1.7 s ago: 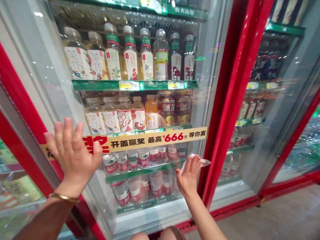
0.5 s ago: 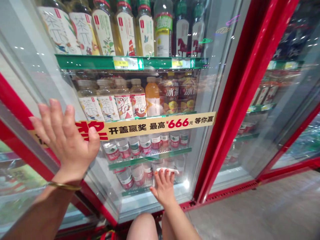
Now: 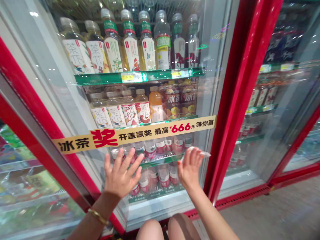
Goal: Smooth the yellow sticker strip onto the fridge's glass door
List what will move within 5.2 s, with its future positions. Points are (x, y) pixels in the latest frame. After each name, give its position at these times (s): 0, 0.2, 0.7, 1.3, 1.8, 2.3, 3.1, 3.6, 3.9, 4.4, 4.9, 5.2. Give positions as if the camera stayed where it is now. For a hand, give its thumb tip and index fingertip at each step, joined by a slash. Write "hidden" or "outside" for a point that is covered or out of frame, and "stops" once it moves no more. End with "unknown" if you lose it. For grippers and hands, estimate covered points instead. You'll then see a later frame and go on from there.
white tissue: (197, 153) (182, 146) (174, 150) (206, 135) (206, 125) (170, 120) (108, 140) (152, 114) (143, 141) (170, 145) (194, 149) (174, 156)
left hand: (140, 163)/(144, 153) (151, 166)/(153, 155) (151, 165)/(152, 154) (152, 164)/(153, 155) (152, 166)/(153, 155) (125, 173)/(110, 167) (126, 174)/(108, 171) (126, 174)/(109, 171) (119, 173)/(105, 168) (119, 161)/(103, 153) stops
right hand: (177, 160)/(185, 149) (169, 158)/(173, 145) (164, 163)/(162, 151) (182, 146)/(195, 131) (183, 138)/(193, 122) (152, 143)/(149, 126) (106, 163)/(87, 159) (140, 135)/(129, 119) (141, 154)/(129, 144) (160, 156)/(155, 146) (176, 157)/(179, 146) (166, 167)/(163, 156)

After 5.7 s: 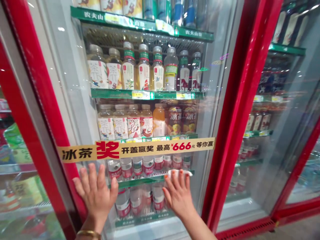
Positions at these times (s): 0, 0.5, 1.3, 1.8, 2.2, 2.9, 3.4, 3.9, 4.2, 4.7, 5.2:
white tissue: (180, 174) (193, 152) (184, 141) (191, 137) (177, 148) (206, 124) (197, 135) (177, 154) (202, 162) (196, 161) (184, 144)
left hand: (115, 177)/(101, 168) (115, 176)/(101, 167) (136, 146)/(134, 128) (136, 147)/(133, 129) (136, 147)/(133, 130) (135, 147)/(133, 130) (121, 175)/(115, 162) (120, 179)/(115, 168) (120, 178)/(115, 168) stops
right hand: (165, 183)/(163, 172) (174, 160)/(184, 145) (170, 160)/(170, 141) (177, 155)/(177, 139) (165, 168)/(159, 154) (183, 133)/(197, 117) (173, 146)/(190, 130) (158, 164)/(168, 147) (181, 164)/(198, 155) (176, 167)/(193, 157) (167, 159)/(178, 143)

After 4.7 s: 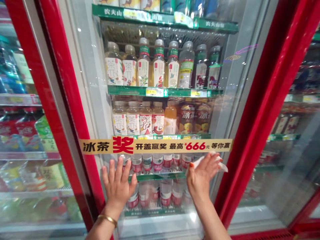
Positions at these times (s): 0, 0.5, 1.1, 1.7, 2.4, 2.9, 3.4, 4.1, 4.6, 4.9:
white tissue: (210, 162) (198, 144) (158, 158) (138, 123) (159, 167) (185, 173) (205, 179) (171, 179) (169, 180) (189, 152)
left hand: (134, 172)/(129, 162) (135, 172)/(129, 162) (131, 179)/(123, 171) (131, 184)/(122, 176) stops
right hand: (188, 167)/(207, 158) (179, 158)/(192, 142) (147, 186)/(139, 164) (116, 155)/(106, 134) (152, 180)/(151, 163) (167, 182)/(169, 167) (188, 180)/(198, 170) (162, 190)/(161, 176) (160, 191)/(153, 179) (171, 160)/(181, 145)

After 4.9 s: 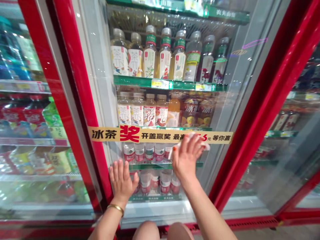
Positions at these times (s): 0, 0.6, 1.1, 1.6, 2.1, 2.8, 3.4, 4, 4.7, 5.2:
white tissue: (191, 143) (151, 150) (153, 139) (166, 147) (180, 145) (172, 147) (168, 159) (201, 162) (166, 148) (149, 140)
left hand: (135, 172)/(126, 164) (134, 172)/(123, 165) (135, 172)/(124, 164) (135, 172)/(124, 164) (136, 172)/(125, 164) (134, 172)/(124, 164) (133, 172)/(122, 165) (141, 166)/(140, 158) (172, 171)/(172, 153) (153, 148)/(152, 131)
right hand: (173, 150)/(184, 137) (140, 162)/(134, 149) (139, 154)/(137, 139) (146, 158)/(145, 143) (158, 152)/(165, 136) (153, 156)/(160, 140) (161, 169)/(164, 155) (182, 166)/(190, 155) (168, 163)/(169, 145) (194, 136)/(204, 120)

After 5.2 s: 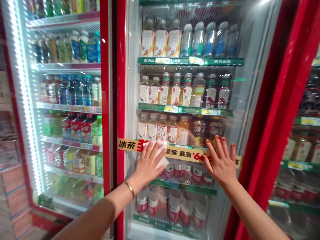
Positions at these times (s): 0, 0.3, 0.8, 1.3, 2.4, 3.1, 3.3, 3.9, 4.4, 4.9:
white tissue: (159, 153) (140, 133) (157, 153) (159, 172) (162, 139) (216, 132) (208, 88) (245, 115) (223, 145) (158, 154)
left hand: (162, 162)/(162, 146) (153, 145)/(142, 128) (161, 165)/(155, 146) (162, 180)/(162, 167) (169, 153)/(168, 133) (210, 141)/(221, 122) (214, 111)/(216, 90) (248, 125)/(252, 105) (221, 154)/(236, 141) (159, 161)/(163, 146)
right hand: (200, 155)/(207, 141) (201, 155)/(207, 141) (201, 155)/(208, 141) (201, 156)/(207, 141) (201, 172)/(207, 160) (208, 174)/(217, 162) (203, 172)/(213, 160) (205, 173)/(212, 160) (206, 172)/(218, 162) (204, 172)/(215, 162)

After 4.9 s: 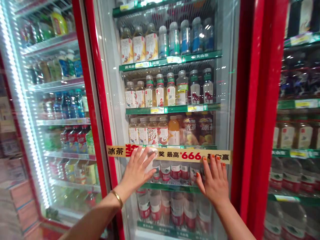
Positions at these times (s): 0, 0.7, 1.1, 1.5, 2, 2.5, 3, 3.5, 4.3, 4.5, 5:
white tissue: (148, 157) (133, 162) (132, 157) (140, 169) (132, 153) (138, 151) (141, 151) (144, 167) (155, 164) (175, 154) (149, 169)
left hand: (151, 164)/(151, 148) (148, 170)/(129, 158) (151, 169)/(133, 156) (156, 177)/(141, 160) (150, 159)/(130, 148) (154, 161)/(138, 146) (155, 163)/(140, 148) (155, 174)/(142, 159) (163, 171)/(161, 155) (181, 165)/(177, 148) (155, 175)/(143, 161)
right hand: (197, 171)/(205, 159) (198, 172)/(205, 159) (198, 172)/(202, 160) (198, 172)/(202, 160) (197, 173)/(201, 160) (194, 174)/(198, 161) (196, 174)/(199, 161) (196, 175)/(199, 163) (198, 188)/(200, 175) (198, 188)/(202, 176) (201, 189)/(207, 177)

